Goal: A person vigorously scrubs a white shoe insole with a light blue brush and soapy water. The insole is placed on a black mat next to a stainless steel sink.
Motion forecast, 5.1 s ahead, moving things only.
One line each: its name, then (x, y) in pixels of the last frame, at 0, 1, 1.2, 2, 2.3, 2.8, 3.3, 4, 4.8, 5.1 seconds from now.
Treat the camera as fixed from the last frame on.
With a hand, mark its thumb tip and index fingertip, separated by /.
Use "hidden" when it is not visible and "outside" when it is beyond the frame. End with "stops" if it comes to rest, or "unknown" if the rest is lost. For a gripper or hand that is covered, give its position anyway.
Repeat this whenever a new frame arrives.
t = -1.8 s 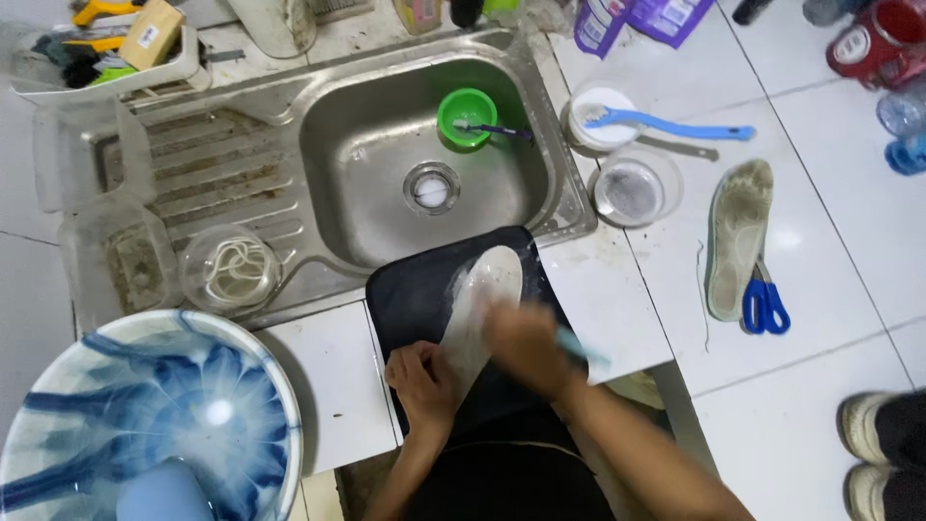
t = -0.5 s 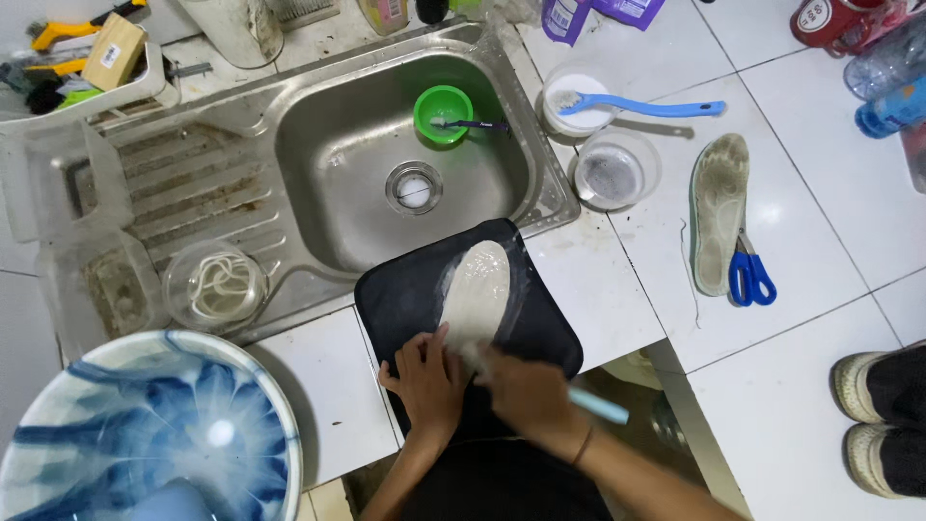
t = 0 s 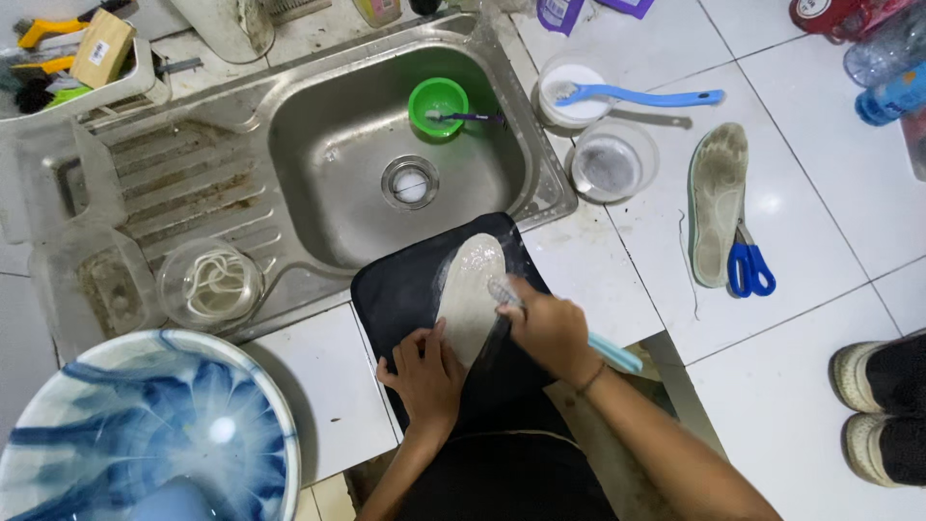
white shoe insole: (466, 318) (464, 323) (468, 322) (464, 338) (467, 334) (460, 329) (456, 331) (459, 335) (459, 327) (462, 328)
light blue scrub brush: (579, 336) (570, 301) (554, 364) (569, 318) (556, 269) (549, 335) (540, 329) (558, 345) (557, 312) (565, 319)
left hand: (440, 344)/(443, 326) (434, 353)/(440, 332) (437, 351)/(439, 333) (456, 351)/(434, 323) (454, 352)/(442, 324) (454, 349)/(442, 328) (451, 346)/(441, 327) (455, 354)/(441, 319) (463, 349)/(466, 308) (465, 351)/(467, 311)
right hand: (499, 316)/(506, 285) (498, 296)/(501, 272) (490, 353)/(467, 320) (481, 320)/(476, 286) (482, 271)/(468, 242) (461, 321)/(458, 296) (459, 297)/(462, 267) (472, 311)/(474, 284) (475, 286)/(481, 261) (483, 281)/(485, 249)

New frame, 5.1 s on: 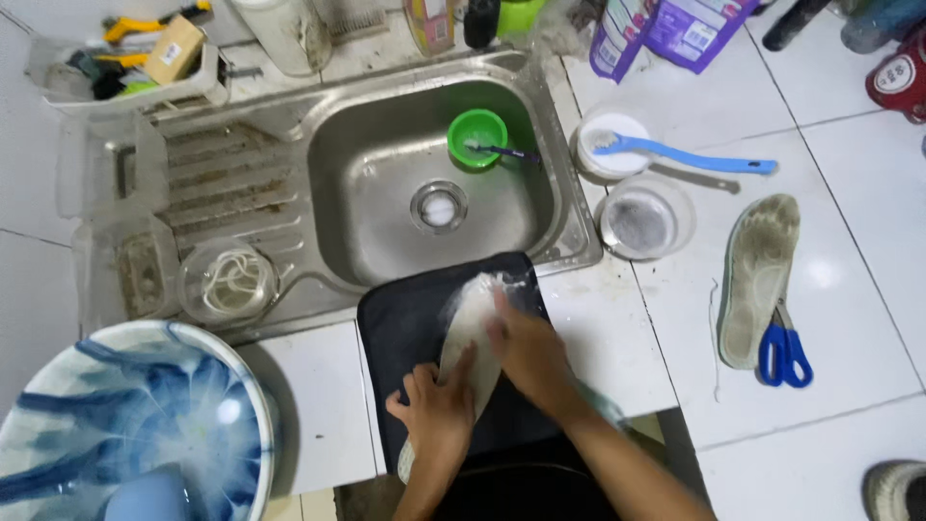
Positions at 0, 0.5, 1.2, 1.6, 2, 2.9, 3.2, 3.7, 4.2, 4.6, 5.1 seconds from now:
white shoe insole: (460, 365) (456, 360) (453, 363) (448, 364) (458, 367) (467, 389) (494, 308) (494, 346) (493, 355) (495, 349) (496, 366)
light blue scrub brush: (567, 376) (570, 364) (536, 370) (534, 374) (559, 346) (727, 248) (741, 247) (593, 375) (580, 374) (593, 360) (583, 390)
left hand: (458, 388)/(468, 348) (459, 386)/(463, 347) (451, 382)/(442, 375) (451, 383)/(437, 379) (448, 383)/(440, 383) (495, 312)/(483, 304) (431, 261)/(429, 258) (443, 391)/(459, 416) (436, 409)/(429, 443) (435, 407)/(429, 443) (434, 408)/(439, 449)
right hand: (487, 321)/(495, 288) (485, 318)/(495, 281) (457, 319)/(458, 287) (444, 340)/(443, 309) (473, 315)/(481, 315) (623, 223)/(652, 213) (669, 191)/(685, 174) (498, 348)/(502, 303) (493, 350)/(494, 328) (512, 316)/(524, 343) (503, 348)/(509, 325)

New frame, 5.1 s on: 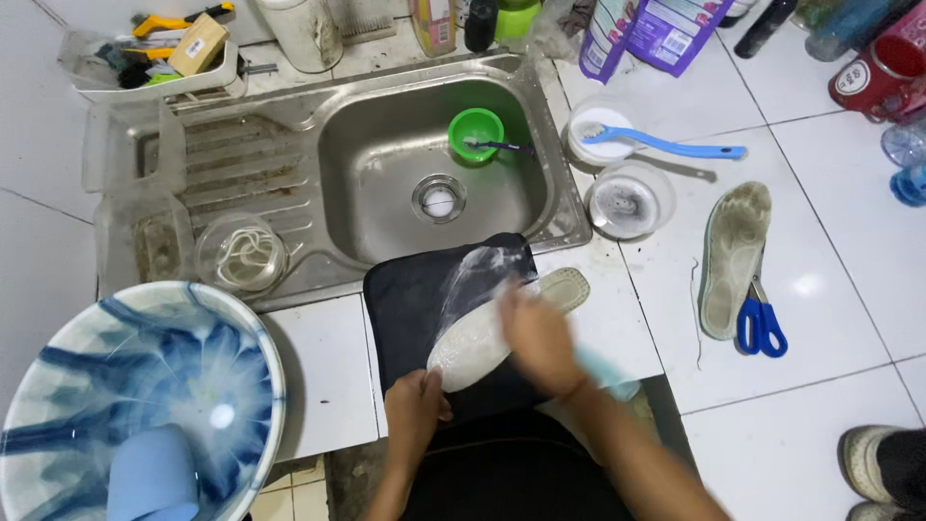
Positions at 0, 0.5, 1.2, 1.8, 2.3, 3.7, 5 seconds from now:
white shoe insole: (495, 330) (494, 314) (496, 312) (492, 315) (493, 310) (491, 340) (492, 336)
light blue scrub brush: (576, 353) (551, 402) (555, 393) (588, 361) (564, 405) (582, 339) (585, 377)
left hand: (437, 369)/(442, 407) (439, 372)/(439, 406) (440, 373)/(441, 408) (441, 370)/(443, 405) (443, 373)/(440, 406) (446, 371)/(438, 352) (434, 378)/(433, 354)
right hand: (502, 315)/(508, 295) (467, 375)/(462, 350) (490, 346)/(488, 314) (513, 314)/(526, 300) (484, 365)/(492, 335) (503, 308)/(509, 282) (492, 338)/(501, 313)

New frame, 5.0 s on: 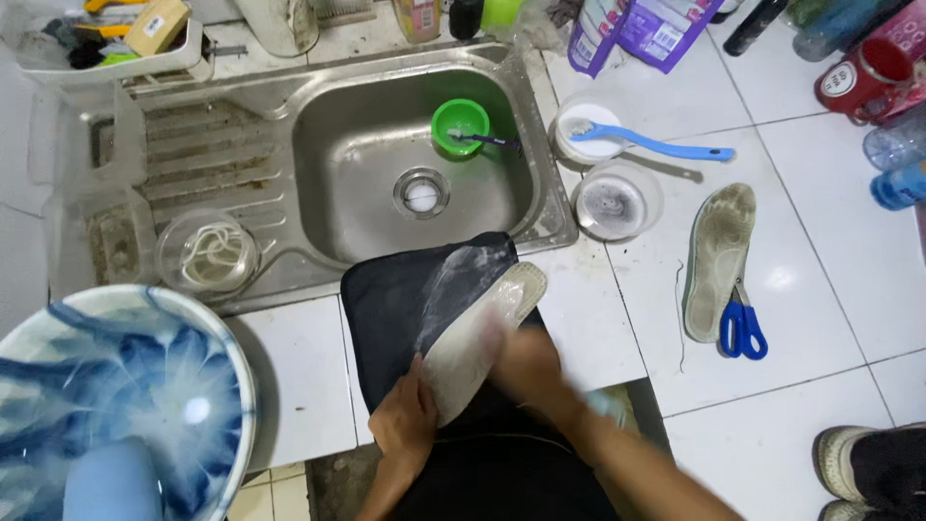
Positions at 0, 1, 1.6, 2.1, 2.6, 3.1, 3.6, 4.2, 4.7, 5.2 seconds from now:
light blue scrub brush: (572, 384) (554, 401) (555, 368) (553, 390) (577, 364) (560, 418) (585, 374) (568, 346) (535, 374) (544, 400)
left hand: (417, 384)/(416, 359) (409, 384)/(405, 393) (411, 382)/(408, 387) (415, 380)/(408, 393) (411, 375)/(409, 391) (415, 375)/(411, 389) (416, 378)/(411, 391) (413, 376)/(413, 394) (409, 384)/(407, 395) (408, 380)/(405, 388)
right hand: (477, 344)/(486, 316) (466, 369)/(468, 347) (500, 325)/(486, 289) (470, 358)/(462, 325) (494, 331)/(498, 313) (469, 389)/(469, 369) (502, 339)/(509, 312) (483, 332)/(489, 329) (456, 335)/(457, 317) (454, 383)/(452, 359)

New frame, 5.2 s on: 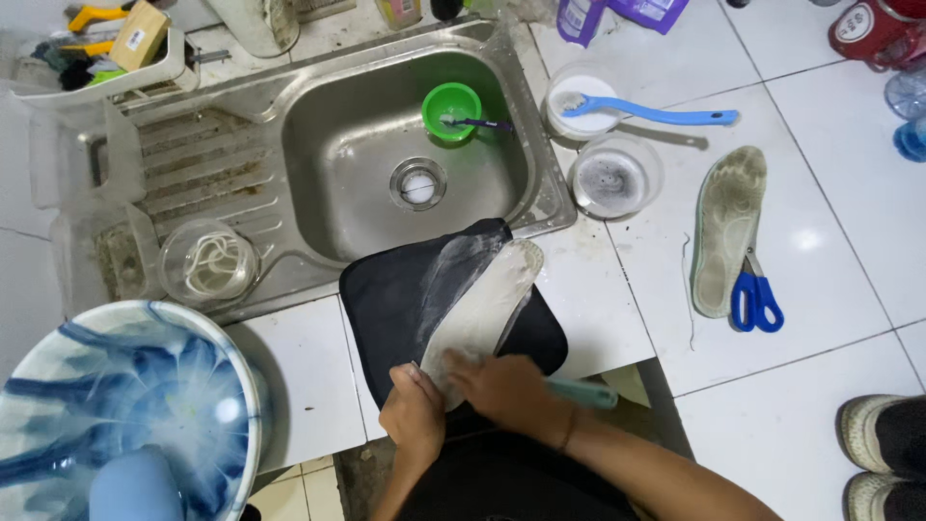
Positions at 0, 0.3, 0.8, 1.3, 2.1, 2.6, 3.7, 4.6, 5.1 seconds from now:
white shoe insole: (477, 318) (481, 321) (491, 293) (447, 302) (451, 323) (457, 359) (461, 360) (473, 364) (473, 364)
light blue scrub brush: (547, 385) (567, 334) (582, 377) (635, 297) (728, 204) (561, 349) (573, 276) (561, 291) (562, 287)
left hand: (413, 371)/(410, 380) (428, 357)/(419, 357) (472, 292)/(470, 287) (470, 354)/(462, 346) (443, 317)/(426, 318) (466, 376)/(428, 348) (467, 375)/(423, 343) (431, 309)/(409, 264) (401, 294)/(388, 264)
right hand: (454, 373)/(452, 349) (545, 294)/(532, 300) (574, 308)/(560, 315) (599, 252)/(613, 252) (631, 178)/(659, 164) (476, 344)/(478, 334) (492, 275)/(488, 247) (627, 315)/(626, 281) outside

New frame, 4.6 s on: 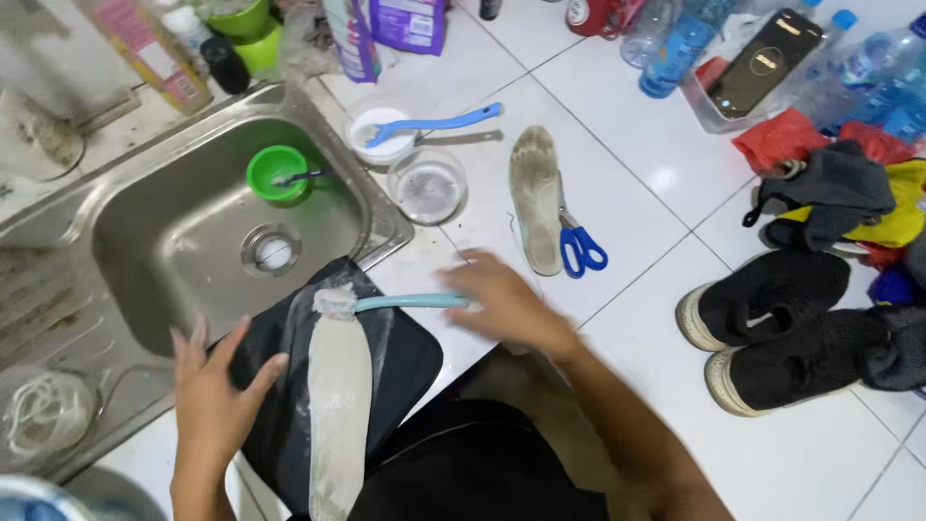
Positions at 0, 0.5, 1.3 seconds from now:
dark gray cloth: (836, 188) (831, 178) (568, 291)
left hand: (275, 365)/(241, 331) (244, 363)/(220, 338) (567, 325)/(530, 257)
right hand: (463, 300)/(452, 270) (824, 231)/(865, 175) (617, 275)/(605, 277)

